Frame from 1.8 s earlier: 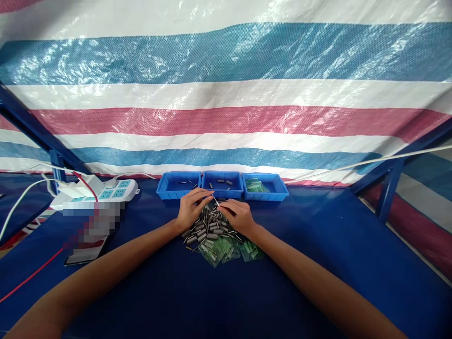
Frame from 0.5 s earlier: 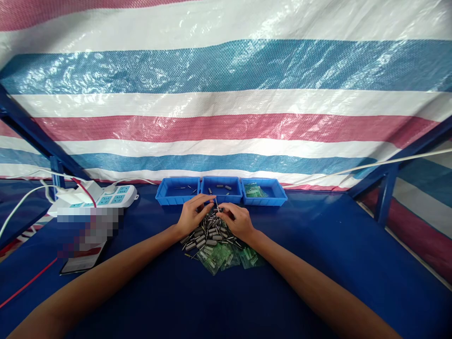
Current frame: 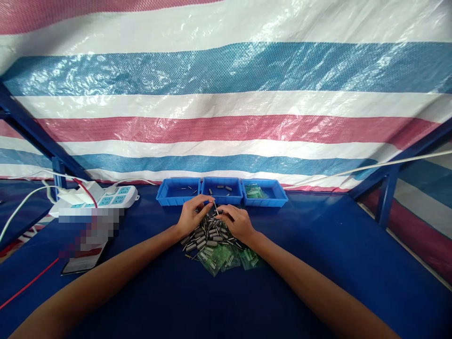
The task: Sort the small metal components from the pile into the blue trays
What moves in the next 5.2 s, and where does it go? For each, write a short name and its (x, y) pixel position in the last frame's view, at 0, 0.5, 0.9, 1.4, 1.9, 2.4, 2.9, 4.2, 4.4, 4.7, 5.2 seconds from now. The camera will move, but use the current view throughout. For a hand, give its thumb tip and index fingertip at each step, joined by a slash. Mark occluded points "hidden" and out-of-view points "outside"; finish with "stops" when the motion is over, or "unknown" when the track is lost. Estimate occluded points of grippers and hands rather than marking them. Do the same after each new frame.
right hand: (218, 216)/(216, 210) (219, 216)/(216, 208) (222, 212)/(219, 211) (225, 207)/(222, 209) (221, 212)/(221, 217) (216, 219)/(216, 220) (215, 220)/(218, 216) (218, 217)/(218, 211) (218, 217)/(217, 211) stops

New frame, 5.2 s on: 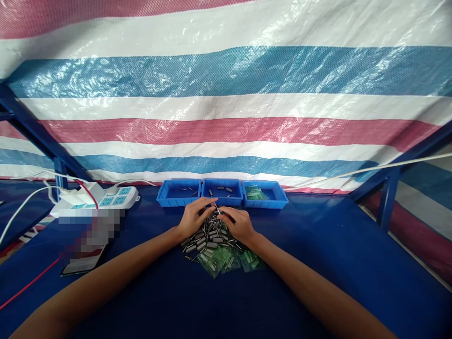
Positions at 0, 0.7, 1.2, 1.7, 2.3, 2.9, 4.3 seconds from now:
thin metal pin: (218, 209) (216, 208) (216, 209) (216, 209) (216, 209) (216, 210) (181, 178)
left hand: (214, 208)/(218, 199) (212, 207)/(218, 200) (212, 206)/(217, 202) (211, 206)/(215, 203) (211, 206)/(214, 204) (211, 208)/(215, 207) (190, 179)/(191, 180)

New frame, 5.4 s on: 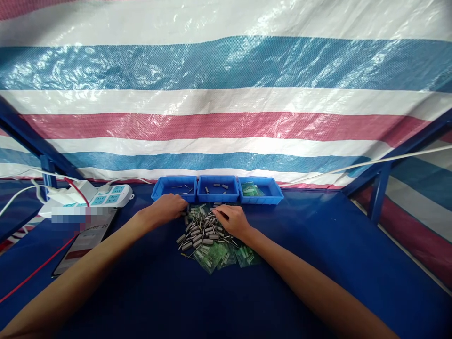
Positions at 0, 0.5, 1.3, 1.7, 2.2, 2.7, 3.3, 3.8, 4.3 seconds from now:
thick metal cylinder: hidden (210, 200) (211, 206) (215, 202) (216, 200) (217, 199) (216, 202) (219, 202) (222, 200)
left hand: (179, 211)/(180, 212) (208, 202)/(209, 199) (207, 208)/(212, 202) (207, 211)/(211, 198) (206, 211)/(212, 198) (205, 211)/(211, 198) (204, 206)/(208, 201) (205, 206)/(207, 201) (205, 206)/(205, 205)
right hand: (215, 212)/(212, 213) (220, 206)/(215, 200) (216, 210)/(213, 207) (218, 207)/(216, 207) (220, 206)/(219, 206) (221, 204)/(219, 204) (221, 206)/(218, 203) (222, 205)/(219, 201) (223, 204)/(221, 199)

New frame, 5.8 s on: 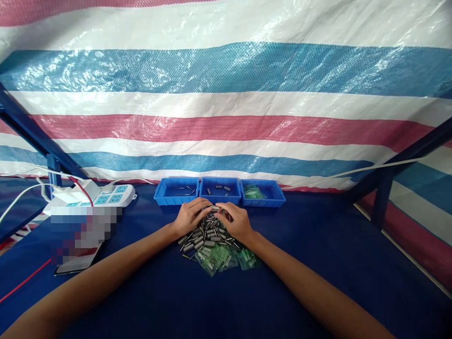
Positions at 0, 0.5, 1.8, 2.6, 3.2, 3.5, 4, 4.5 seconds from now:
right hand: (217, 214)/(215, 205) (220, 211)/(215, 209) (219, 212)/(214, 205) (219, 212)/(221, 220) (216, 215)/(214, 213) (217, 213)/(216, 216) (219, 211)/(218, 214) (217, 215)/(213, 205)

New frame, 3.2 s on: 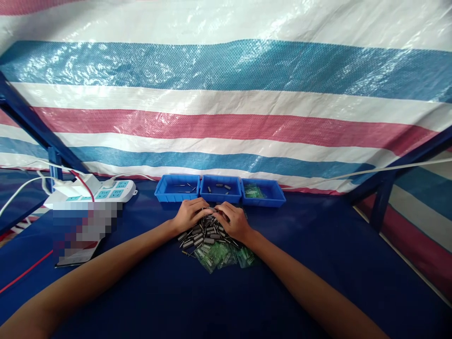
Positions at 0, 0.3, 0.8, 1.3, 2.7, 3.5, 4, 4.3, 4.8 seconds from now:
left hand: (211, 211)/(211, 210) (210, 210)/(215, 204) (204, 205)/(212, 199) (206, 209)/(211, 203) (207, 208)/(214, 200) (211, 212)/(213, 206) stops

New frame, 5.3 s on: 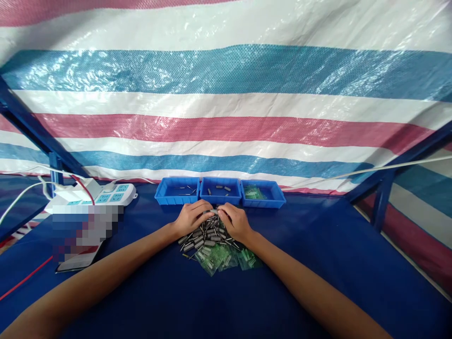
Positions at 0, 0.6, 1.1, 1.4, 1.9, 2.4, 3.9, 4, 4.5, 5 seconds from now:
thick metal cylinder: (215, 211) (239, 188) hidden hidden hidden hidden hidden hidden hidden hidden
small green plastic bag of parts: hidden (237, 214) (237, 214) (236, 214) (224, 203) (217, 202) (216, 211) stops
left hand: (211, 214)/(213, 210) (207, 208)/(210, 211) (207, 208)/(210, 211) (207, 209)/(210, 211) (209, 208)/(211, 198) (209, 208)/(205, 213) (211, 214)/(213, 211) stops
right hand: (220, 212)/(217, 214) (245, 194)/(237, 197) (237, 196)/(238, 198) (240, 220)/(241, 215) (235, 201)/(235, 208) (219, 207)/(220, 211) (218, 212)/(217, 214) stops

